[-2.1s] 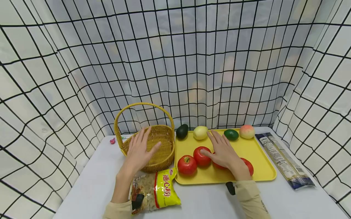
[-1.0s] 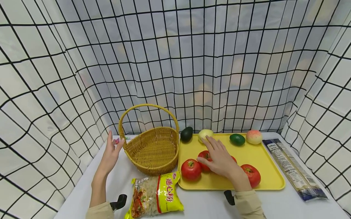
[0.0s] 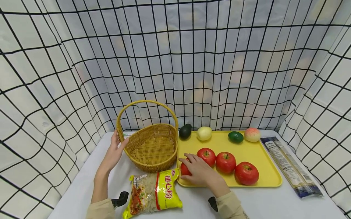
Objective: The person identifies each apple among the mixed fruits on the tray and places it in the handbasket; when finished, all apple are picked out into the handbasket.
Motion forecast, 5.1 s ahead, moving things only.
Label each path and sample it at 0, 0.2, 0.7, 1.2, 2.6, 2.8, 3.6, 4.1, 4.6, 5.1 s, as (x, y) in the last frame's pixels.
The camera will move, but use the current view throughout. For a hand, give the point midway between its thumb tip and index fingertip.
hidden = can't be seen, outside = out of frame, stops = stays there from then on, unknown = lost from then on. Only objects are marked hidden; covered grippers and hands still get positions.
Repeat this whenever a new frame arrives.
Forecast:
red apple: (188, 169) (189, 170) (188, 171) (192, 171) (154, 144) (150, 150) stops
right hand: (173, 166) (175, 170) (177, 172) (179, 172) (143, 145) (139, 148) (136, 151) (137, 150) (164, 139) (186, 146)

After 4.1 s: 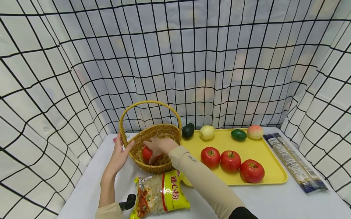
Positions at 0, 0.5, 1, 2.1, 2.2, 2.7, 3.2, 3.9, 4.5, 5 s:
red apple: (211, 157) (211, 157) (211, 157) (210, 157) (210, 157) (210, 162) (210, 165) (204, 162) (192, 153) (158, 140)
right hand: (140, 152) (168, 140) (190, 146) (192, 156) (192, 157) (194, 163) (194, 166) (191, 160) (179, 152) (147, 139)

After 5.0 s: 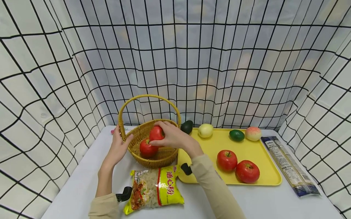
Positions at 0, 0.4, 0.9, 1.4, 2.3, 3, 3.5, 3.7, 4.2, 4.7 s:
red apple: (157, 135) (140, 133) (136, 141) (139, 144) stops
red apple: (227, 161) (227, 161) (227, 161) (227, 161) (227, 161) (227, 161) (227, 161) (226, 161) (226, 166) (226, 169)
right hand: (146, 134) (128, 129) (124, 136) (127, 139) (168, 140) (204, 143) (206, 149) (206, 152) (207, 163) (209, 169)

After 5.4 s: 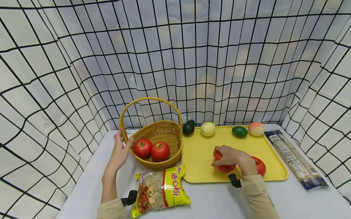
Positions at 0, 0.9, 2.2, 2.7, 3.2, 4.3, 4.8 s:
red apple: (224, 161) (208, 158) (173, 143) (159, 131) (156, 137) stops
right hand: (207, 161) (192, 153) (160, 143) (145, 131) (143, 130) (169, 142) (199, 152)

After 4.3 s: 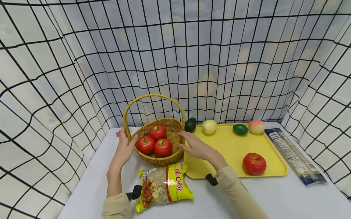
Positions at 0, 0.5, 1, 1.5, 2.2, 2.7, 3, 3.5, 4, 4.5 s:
red apple: (254, 164) (254, 164) (254, 164) (254, 164) (254, 164) (254, 164) (255, 164) (242, 155) (222, 147) (213, 141)
right hand: (172, 139) (201, 148) (212, 150) (232, 151) (234, 158) (236, 160) (237, 160) (225, 152) (206, 144) (197, 143)

